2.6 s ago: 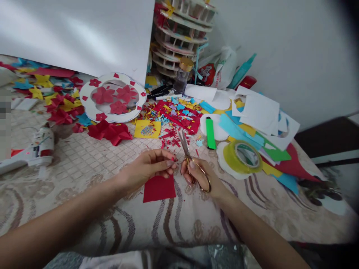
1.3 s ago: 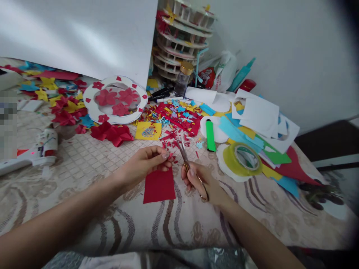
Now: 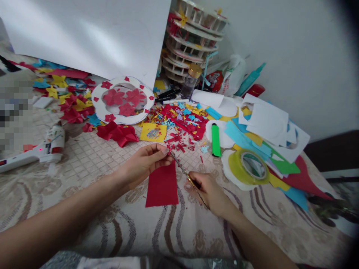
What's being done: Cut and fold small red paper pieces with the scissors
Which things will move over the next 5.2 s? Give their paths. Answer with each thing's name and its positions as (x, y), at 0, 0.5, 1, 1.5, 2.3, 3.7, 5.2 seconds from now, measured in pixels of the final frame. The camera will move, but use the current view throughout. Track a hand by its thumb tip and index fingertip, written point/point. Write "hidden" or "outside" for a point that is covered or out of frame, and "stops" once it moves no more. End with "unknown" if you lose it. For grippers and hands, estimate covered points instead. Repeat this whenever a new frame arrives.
gold-handled scissors: (188, 178) (189, 177) (188, 177) (193, 180) (193, 180) (198, 177) (191, 181)
right hand: (181, 185)/(195, 191) (180, 185)/(195, 191) (180, 185)/(193, 192) (190, 188)/(199, 195) (189, 189)/(198, 196) (187, 181)/(199, 185) (184, 182)/(192, 191)

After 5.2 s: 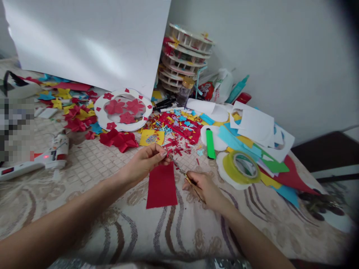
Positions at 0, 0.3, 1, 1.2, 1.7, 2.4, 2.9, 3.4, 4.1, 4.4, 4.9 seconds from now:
gold-handled scissors: (187, 178) (187, 178) (199, 160) (206, 156) (212, 166) stops
small red paper piece: (167, 153) (168, 153) (165, 148) (161, 147) (165, 149) (171, 159) (174, 161) (174, 162) (174, 162) (174, 162) (172, 160)
left hand: (168, 153)/(164, 156) (168, 154)/(164, 156) (166, 150)/(162, 153) (163, 147)/(159, 150) (166, 151)/(160, 153) (172, 162)/(168, 164) (172, 163)/(172, 167) (175, 165)/(173, 168) (173, 164)/(172, 167) (174, 165)/(172, 167) (171, 160)/(171, 161)
right hand: (182, 183)/(190, 191) (183, 183)/(191, 192) (196, 166)/(201, 170) (205, 161)/(206, 161) (197, 252)/(189, 257) (178, 156)/(176, 159) (176, 160)/(177, 162) (176, 161)/(176, 162) (176, 163)/(176, 164) stops

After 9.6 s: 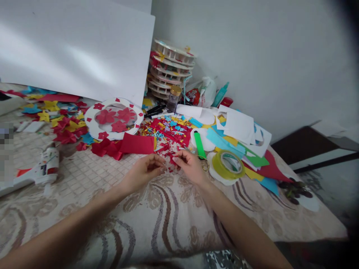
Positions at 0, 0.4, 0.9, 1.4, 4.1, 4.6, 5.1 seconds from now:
gold bottle cap: (176, 90) (176, 90) (175, 88) (187, 79) hidden hidden (205, 139)
left hand: (166, 171)/(165, 164) (163, 167)/(164, 168) (159, 165)/(162, 167) (154, 153)/(148, 136) unknown
right hand: (173, 157)/(175, 159) (179, 124)/(182, 124) (168, 94)/(177, 86) (179, 90)/(184, 78) unknown

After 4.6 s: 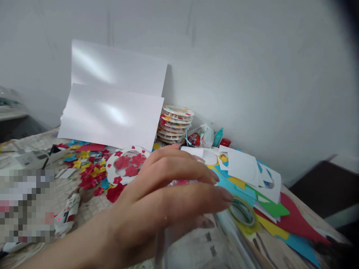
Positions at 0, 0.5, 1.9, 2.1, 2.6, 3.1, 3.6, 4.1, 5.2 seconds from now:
red paper rectangle: (146, 188) (146, 188) (146, 188) (146, 188) (146, 188) (146, 188) (146, 188) (146, 188) (166, 180)
clear bottle: (202, 241) (189, 247) (169, 209) (168, 207) (178, 145) (173, 148) (175, 147) (178, 146) (178, 146)
gold bottle cap: hidden (199, 194) (178, 193) (178, 196) (183, 139) (175, 141) (176, 139) (180, 138) (180, 138)
left hand: (200, 216)/(227, 198) (187, 250)/(194, 210) (172, 222)/(172, 198) (171, 217)/(170, 193) (162, 210)/(167, 190) (161, 209)/(167, 192) (161, 214)/(169, 198) (166, 219)/(174, 218) (162, 198)/(160, 196)

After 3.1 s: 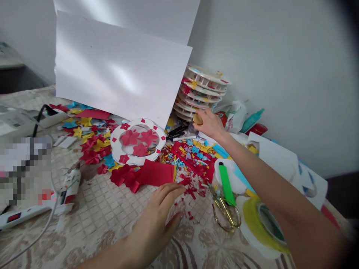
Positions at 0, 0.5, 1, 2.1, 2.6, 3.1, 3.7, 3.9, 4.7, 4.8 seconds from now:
red paper rectangle: (157, 173) (157, 173) (157, 173) (186, 174) (155, 159) (177, 200) (208, 207) (201, 214) (192, 199) (190, 204)
gold bottle cap: (197, 120) (199, 117) (205, 115) stops
left hand: (177, 212)/(187, 192) (176, 216)/(188, 198) (182, 223)/(191, 223) (179, 198)/(175, 190) (154, 165)/(147, 169) (174, 197)/(177, 192) (180, 204)/(175, 213) (189, 221)/(181, 228) (184, 208)/(176, 212) (183, 206)/(176, 208)
right hand: (194, 124)/(195, 113) (195, 119)/(199, 112) (178, 153)/(180, 153) (199, 182)/(202, 180) (176, 223)/(182, 230) (209, 203)/(187, 205) (213, 205)/(208, 197) (208, 210)/(203, 205) (203, 217)/(204, 213) (201, 220)/(205, 222)

